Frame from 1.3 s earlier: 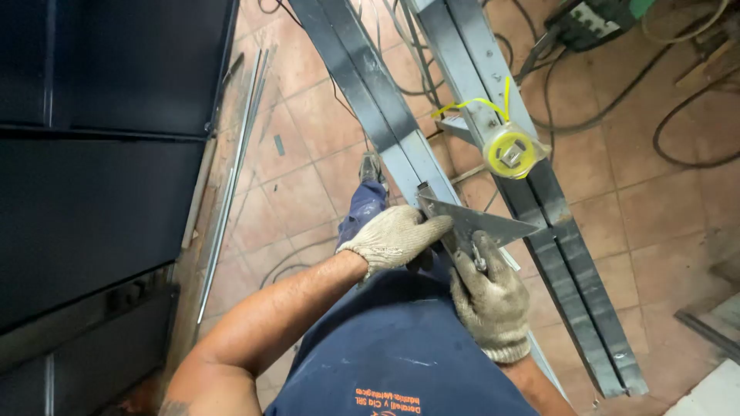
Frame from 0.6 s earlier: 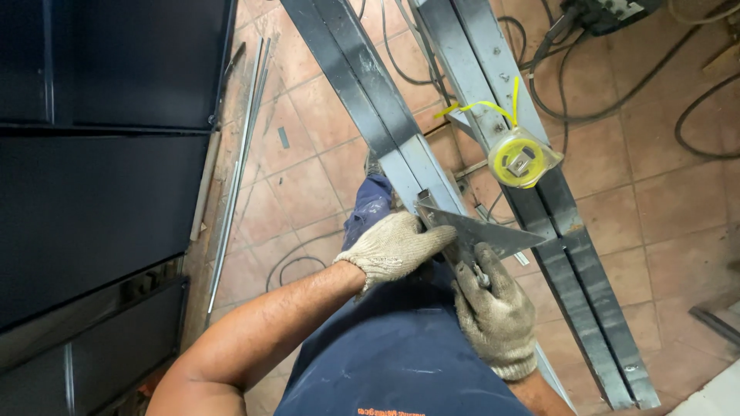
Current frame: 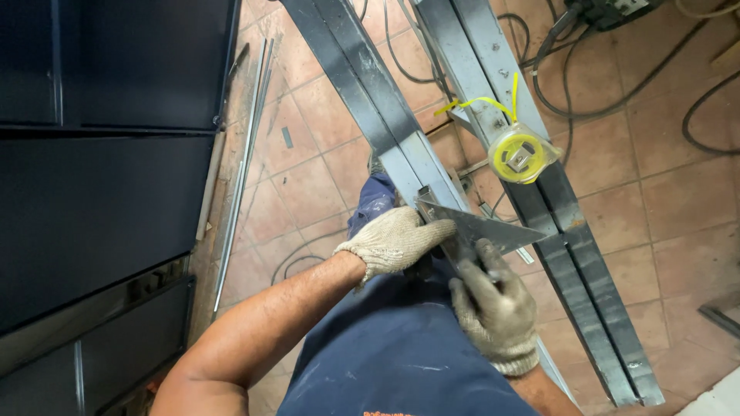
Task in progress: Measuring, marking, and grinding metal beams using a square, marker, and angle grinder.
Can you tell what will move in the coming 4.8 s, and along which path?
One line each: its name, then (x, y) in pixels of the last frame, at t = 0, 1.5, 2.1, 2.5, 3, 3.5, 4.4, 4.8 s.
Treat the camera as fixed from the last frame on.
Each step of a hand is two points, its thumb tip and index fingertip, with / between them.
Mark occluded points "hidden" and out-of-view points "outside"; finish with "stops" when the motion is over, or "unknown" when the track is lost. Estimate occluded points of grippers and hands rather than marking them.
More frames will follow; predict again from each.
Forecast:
triangular metal square: (474, 233) (471, 237) (470, 238) (475, 240) (470, 238) (472, 242) (510, 338) outside
red-capped marker: (490, 275) (496, 197) (490, 199) (509, 193) (493, 201) (493, 197) outside outside
left hand: (454, 221)/(426, 257) (460, 229)/(443, 266) (459, 231)/(440, 266) (455, 223)/(423, 259) (453, 224)/(423, 258) (456, 231)/(438, 262) (512, 337)/(519, 309) outside
right hand: (455, 283)/(460, 264) (470, 186)/(473, 176) (464, 200)/(456, 188) (498, 202)/(492, 204) (484, 208)/(469, 197) (462, 194)/(462, 181) outside outside

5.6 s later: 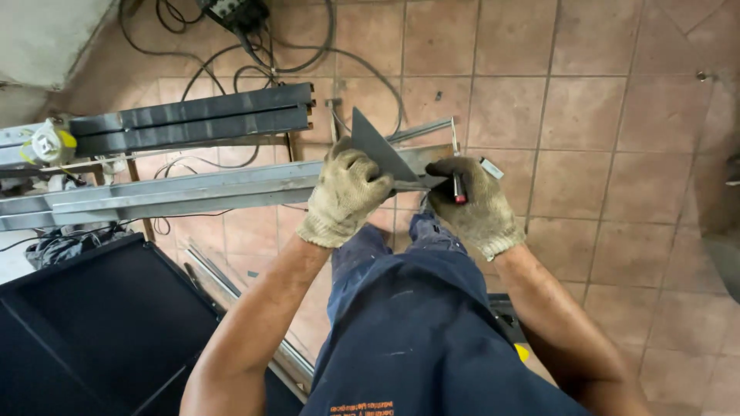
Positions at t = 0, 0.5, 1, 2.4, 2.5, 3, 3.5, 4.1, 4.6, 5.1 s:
triangular metal square: (377, 150) (369, 161) (360, 161) (361, 152) stops
red-capped marker: (458, 171) (448, 184) (442, 174) (454, 166) (472, 162) (469, 181) (467, 172) (491, 182) (470, 168) (486, 179)
left hand: (392, 175)/(381, 184) (387, 183)/(375, 178) (377, 180)/(366, 180) (382, 181)/(372, 173) (383, 182)/(371, 174) (380, 175)/(372, 173) (379, 171)/(371, 172) (366, 163)/(365, 172) (365, 167)/(368, 173) (381, 175)/(370, 172)
right hand: (428, 192)/(435, 159) (421, 203)/(430, 178) (413, 188)/(419, 164) (447, 175)/(453, 160) (452, 177)/(457, 163) (445, 186)/(452, 166) (448, 172)/(442, 153) (473, 189)/(469, 198) (451, 171)/(455, 164) (461, 190)/(455, 170)

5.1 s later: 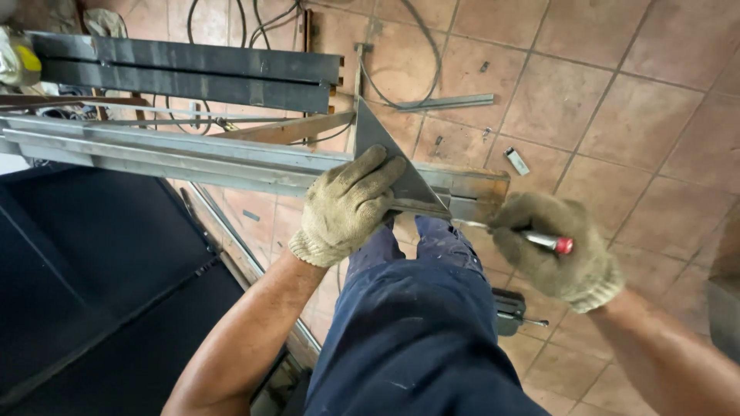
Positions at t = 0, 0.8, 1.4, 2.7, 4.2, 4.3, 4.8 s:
triangular metal square: (386, 164) (387, 163) (309, 187) (403, 251) (433, 170) (435, 174) (438, 167)
red-capped marker: (527, 236) (539, 254) (472, 227) (486, 245) (489, 243) (492, 244) (505, 251)
short rectangular steel tube: (231, 163) (231, 163) (232, 171) (245, 192) (283, 168) (281, 168) (270, 176)
left hand: (403, 207)/(389, 196) (385, 193)/(385, 198) (309, 204)/(295, 199) (370, 269)/(365, 256) (419, 204)/(405, 191) (423, 207)/(409, 196) (421, 207)/(428, 197)
right hand: (493, 239)/(493, 214) (505, 258)/(506, 263) (454, 235)/(460, 183) (458, 247)/(466, 220) (470, 243)/(484, 222) (471, 244)/(487, 223) (495, 244)/(509, 228)

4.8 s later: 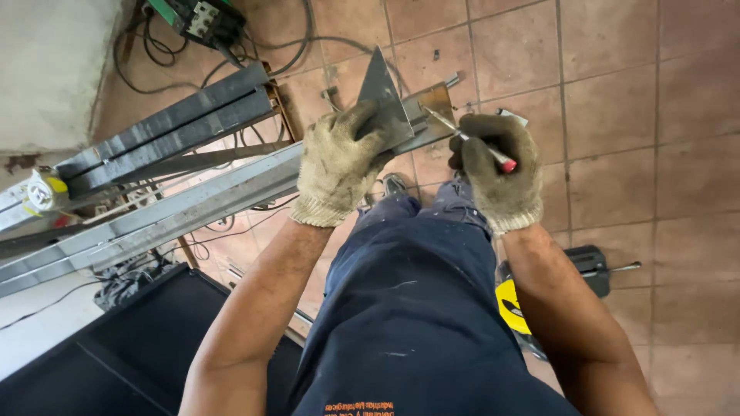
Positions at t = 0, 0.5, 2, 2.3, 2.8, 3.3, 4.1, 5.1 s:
triangular metal square: (383, 104) (379, 99) (163, 212) (114, 244) (103, 242) (100, 242) (97, 246) (88, 251)
red-capped marker: (476, 142) (459, 132) (183, 201) (123, 242) (103, 237) (90, 234) (77, 232) (73, 243)
short rectangular steel tube: (266, 193) (266, 193) (266, 193) (266, 193) (214, 209) (188, 223) (160, 241) (122, 264)
left hand: (390, 151)/(387, 134) (385, 139)/(378, 119) (184, 258)/(189, 238) (155, 276)/(165, 261) (107, 282)/(92, 271) (67, 287)/(79, 280) (73, 283)/(76, 280) (78, 281)/(81, 279)
right hand: (462, 139)/(469, 121) (436, 135)/(451, 115) (196, 243)/(187, 233) (137, 264)/(132, 260) (130, 258)/(116, 259) (128, 263)/(118, 261) (121, 259)/(105, 258) (109, 270)/(104, 262)

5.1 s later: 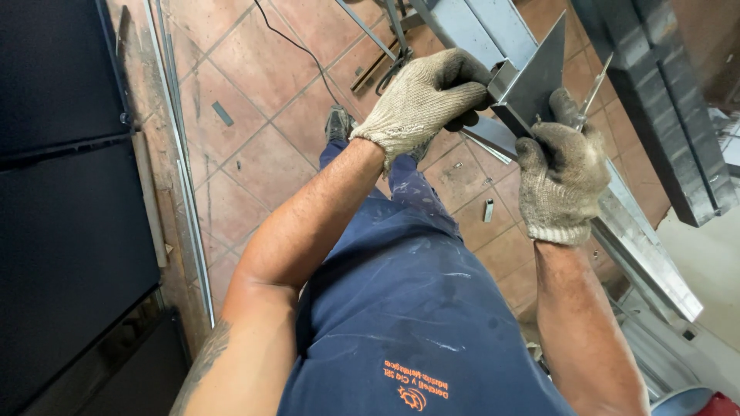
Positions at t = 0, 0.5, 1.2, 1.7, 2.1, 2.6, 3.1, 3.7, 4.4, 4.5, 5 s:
triangular metal square: (535, 84) (538, 81) (549, 77) (557, 74) (587, 86) (573, 105) (588, 101) (582, 106) (598, 97) stops
red-capped marker: (591, 97) (581, 110) (580, 111) (577, 109) (664, 63) (594, 11) outside outside outside outside outside
short rectangular steel tube: (601, 208) (591, 207) (592, 211) (565, 189) stops
left hand: (483, 89)/(491, 95) (478, 89)/(489, 91) (478, 81)/(480, 70) (552, 108)/(510, 153) (547, 106)/(531, 167) (546, 107)/(537, 161) (549, 108)/(541, 160) (542, 113)/(538, 162) (553, 108)/(542, 162) stops
right hand: (523, 139)/(537, 130) (517, 151)/(530, 132) (519, 145)/(533, 128) (522, 146)/(537, 139) (623, 59)/(608, 51) (538, 27)/(529, 28) (568, 42)/(563, 22) (543, 42)/(525, 42) (573, 4)/(565, 5) (579, 5)/outside outside

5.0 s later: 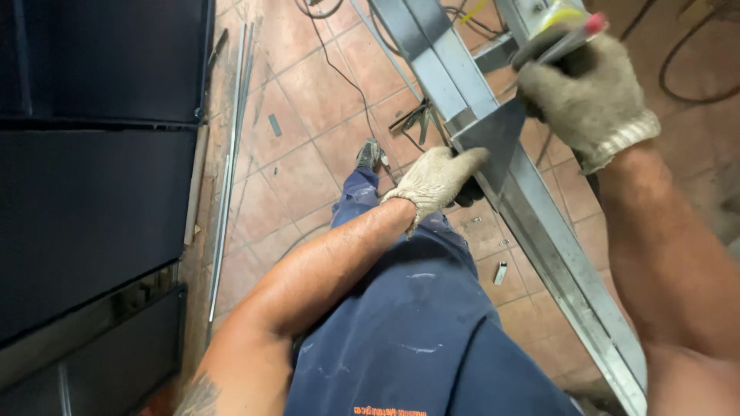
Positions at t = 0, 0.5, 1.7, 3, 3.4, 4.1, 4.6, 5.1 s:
triangular metal square: (495, 139) (519, 161) outside outside outside outside hidden hidden
red-capped marker: (564, 45) (574, 244) outside outside outside outside hidden hidden
short rectangular steel tube: (548, 248) (548, 248) (548, 248) (548, 248) (548, 248) (587, 199) (520, 211) (535, 251)
angle grinder: hidden hidden outside outside (415, 24) outside outside outside
left hand: (486, 149)/(481, 195) (505, 167)/(487, 208) outside outside (252, 56)/outside (580, 300)/(603, 287) (582, 335)/(600, 331) (618, 373)/(625, 358)
right hand: (525, 70)/(524, 71) (550, 229)/(562, 225) outside outside (383, 39)/(435, 58) outside outside outside

